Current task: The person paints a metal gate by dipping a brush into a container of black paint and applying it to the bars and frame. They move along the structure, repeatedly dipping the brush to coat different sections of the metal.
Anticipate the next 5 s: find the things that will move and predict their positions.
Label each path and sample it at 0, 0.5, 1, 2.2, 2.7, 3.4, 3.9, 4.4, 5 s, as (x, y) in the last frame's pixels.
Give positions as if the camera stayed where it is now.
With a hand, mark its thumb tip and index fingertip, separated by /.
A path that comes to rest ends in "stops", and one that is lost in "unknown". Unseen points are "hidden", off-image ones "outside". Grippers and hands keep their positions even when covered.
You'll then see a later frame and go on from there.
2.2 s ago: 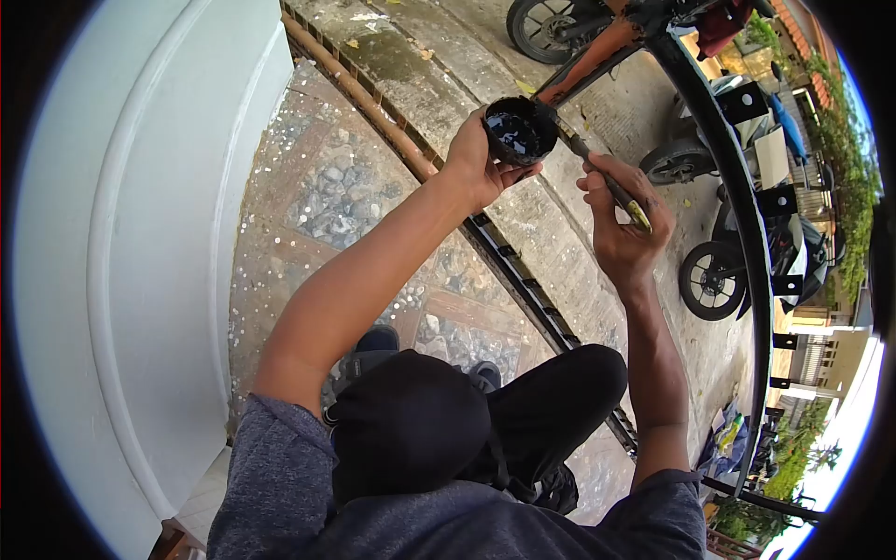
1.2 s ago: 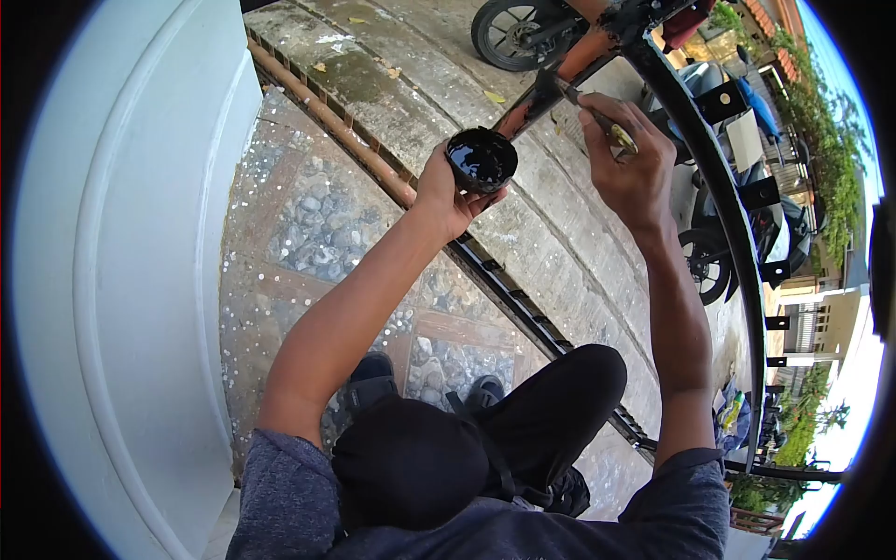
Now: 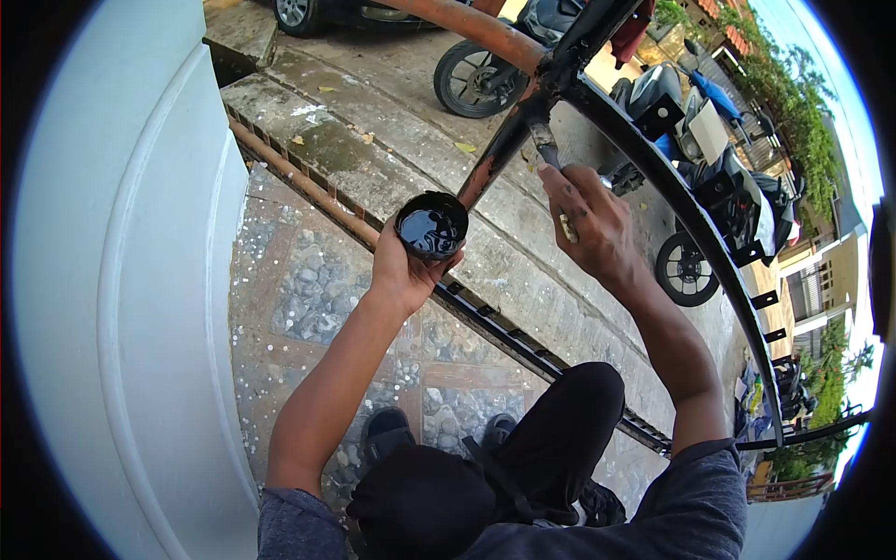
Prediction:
round black paint container: (431, 227) (443, 239) (462, 216) (435, 220) (445, 226) (449, 214) (454, 219) (454, 230) (449, 230)
paintbrush with black and yellow handle: (553, 171) (499, 243) (512, 258) (547, 127) (519, 149) (576, 95) (566, 140) (565, 167) (587, 157)
left hand: (404, 210)/(444, 213) (411, 222)/(446, 223) (428, 199)/(465, 202) (399, 214)/(430, 206) (407, 218)/(440, 212) (409, 208)/(441, 200) (415, 212)/(448, 204) (416, 219)/(449, 214) (414, 220)/(446, 215)
right hand: (561, 202)/(550, 171) (491, 252)/(487, 237) (520, 276)/(511, 251) (521, 123)/(525, 109) (540, 167)/(503, 143) (560, 96)/(556, 80) (560, 137)/(551, 124) (570, 197)/(554, 173) (584, 165)/(582, 151)

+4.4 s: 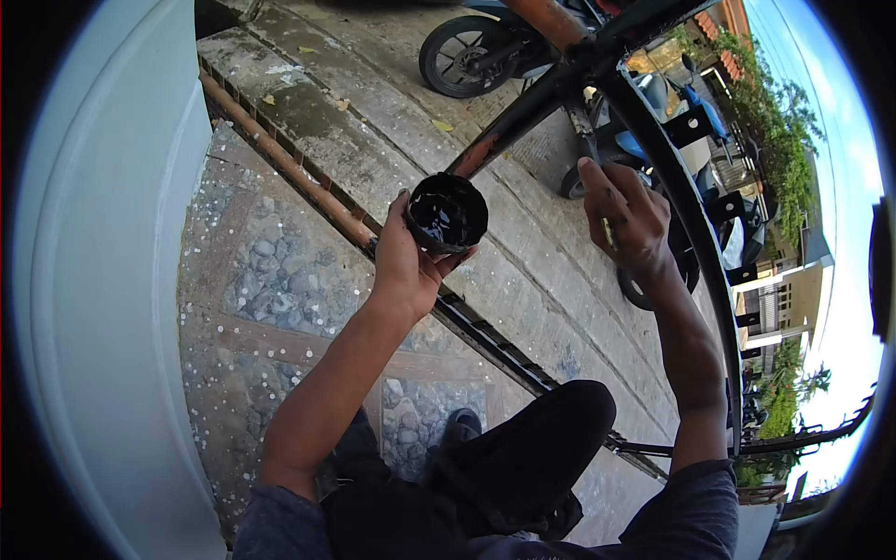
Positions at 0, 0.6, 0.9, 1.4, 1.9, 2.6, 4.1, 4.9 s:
round black paint container: (447, 213) (440, 212) (445, 217) (442, 213) (426, 215) (438, 219) (403, 219) (401, 226)
paintbrush with black and yellow handle: (592, 160) (626, 154) (666, 135) (716, 98) (650, 94) (619, 145) (551, 127) (545, 176)
left hand: (404, 195)/(441, 193) (400, 196)/(438, 194) (404, 198)/(441, 196) (399, 195)/(440, 193) (381, 200)/(423, 198) (392, 202)/(432, 199) (356, 208)/(396, 202) (361, 215)/(396, 210)
right hand: (588, 194)/(583, 165) (618, 162)/(625, 147) (651, 124)/(656, 110) (692, 93)/(710, 72) (629, 96)/(640, 72) (609, 166)/(613, 136) (548, 137)/(535, 114) (525, 174)/(521, 163)

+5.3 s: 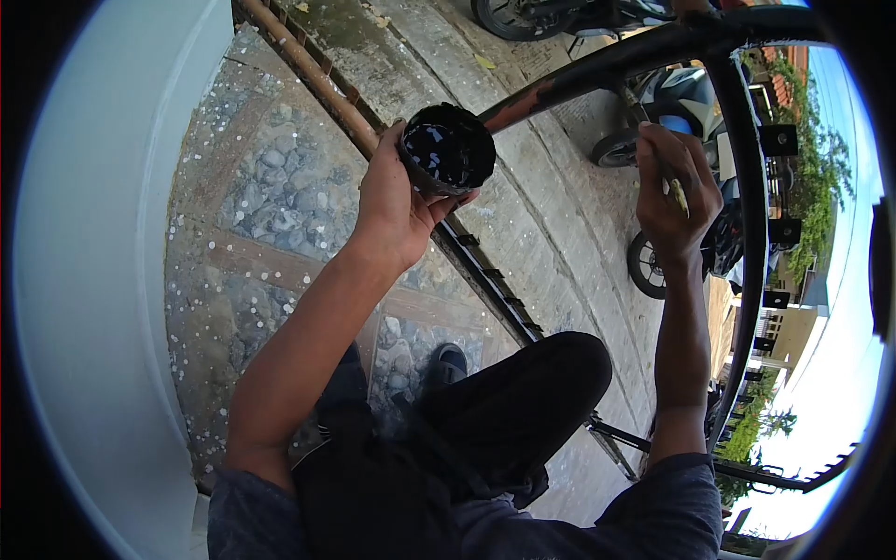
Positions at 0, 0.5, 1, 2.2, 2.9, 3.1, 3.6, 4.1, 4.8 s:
round black paint container: (447, 150) (460, 151) (469, 148) (471, 153) (471, 165) (480, 173) (489, 182) (478, 143) (427, 162)
paintbrush with black and yellow handle: (651, 146) (686, 138) (656, 86) (712, 126) (612, 213) (558, 216) (587, 213) (555, 194) (553, 145)
left hand: (400, 129)/(444, 130) (413, 126)/(457, 131) (420, 123)/(467, 130) (421, 119)/(471, 128) (427, 134)/(471, 139) (436, 139)/(481, 145) (451, 145)/(492, 153) (443, 115)/(483, 125) (391, 141)/(423, 141)
right hand: (642, 139)/(649, 126) (675, 125)/(678, 111) (647, 82)/(649, 61) (698, 151)/(713, 109) (607, 221)/(616, 199) (556, 229)/(552, 206) (605, 221)/(591, 203) (556, 207)/(561, 183) (553, 156)/(551, 133)

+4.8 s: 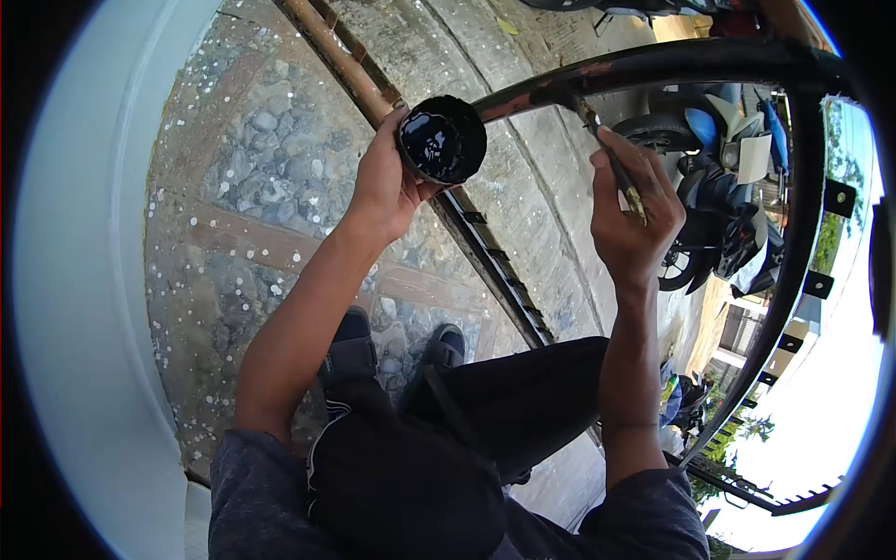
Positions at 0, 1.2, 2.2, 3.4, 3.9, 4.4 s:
round black paint container: (441, 140) (434, 146) (442, 153) (456, 161) stops
paintbrush with black and yellow handle: (605, 147) (595, 49) (764, 155) hidden hidden hidden
left hand: (399, 113)/(437, 115) (388, 116)/(430, 120) (392, 116)/(439, 121) (410, 118)/(459, 128) stops
right hand: (602, 159)/(605, 132) outside/(623, 7) (746, 144)/(745, 113) unknown

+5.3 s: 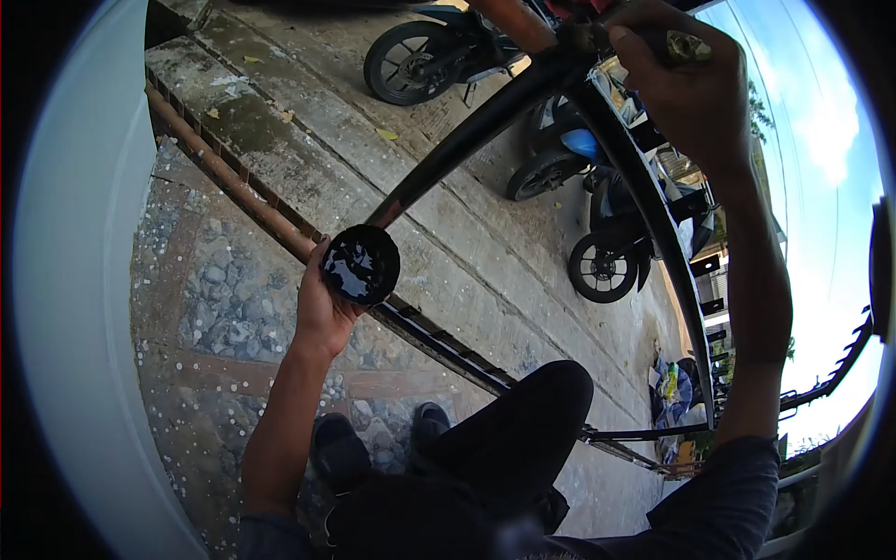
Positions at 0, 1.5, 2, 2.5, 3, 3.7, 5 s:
round black paint container: (360, 265) (364, 272) (363, 275) (363, 273) (341, 283) (350, 284) (356, 285)
paintbrush with black and yellow handle: (644, 43) (637, 59) (630, 73) (524, 144) (524, 176) (615, 151) (689, 67)
left hand: (319, 241)/(358, 236) (321, 249)/(358, 244) (318, 252)/(355, 247) (318, 250)/(354, 245) (299, 264)/(332, 256) (313, 260)/(348, 252) (316, 258)/(354, 252)
right hand: (630, 29)/(611, 28) (613, 49)/(607, 30) (600, 71)/(592, 48) (543, 79)/(525, 59) (543, 150)/(529, 130) (599, 141)/(593, 122) (691, 54)/(682, 35)

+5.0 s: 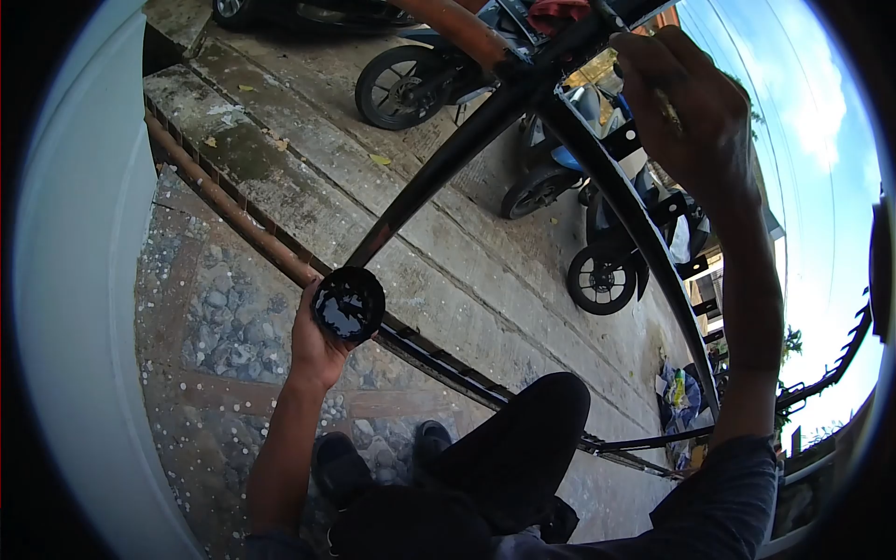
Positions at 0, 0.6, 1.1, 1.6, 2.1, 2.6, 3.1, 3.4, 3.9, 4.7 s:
round black paint container: (349, 305) (340, 306) (341, 305) (348, 297) (346, 278) (325, 294) (325, 293) (326, 295) stops
paintbrush with black and yellow handle: (641, 70) (457, 265) (375, 317) (397, 297) (395, 275) (387, 277) (398, 260) (387, 262) (408, 249) (428, 237)
left hand: (309, 280)/(346, 275) (302, 290)/(331, 283) (308, 291)/(333, 288) (318, 285)/(341, 281) (316, 272)/(339, 269) (297, 288)/(319, 282) (297, 285)/(321, 279) (297, 287)/(321, 283) (295, 287)/(319, 282) (289, 291)/(315, 283)
right hand: (642, 57)/(631, 39) (474, 274)/(461, 250) (372, 323)/(364, 308) (400, 299)/(396, 290) (397, 281)/(388, 268) (391, 285)/(381, 274) (392, 265)/(386, 253) (384, 264)/(379, 255) (403, 257)/(396, 246) (420, 231)/(417, 222)

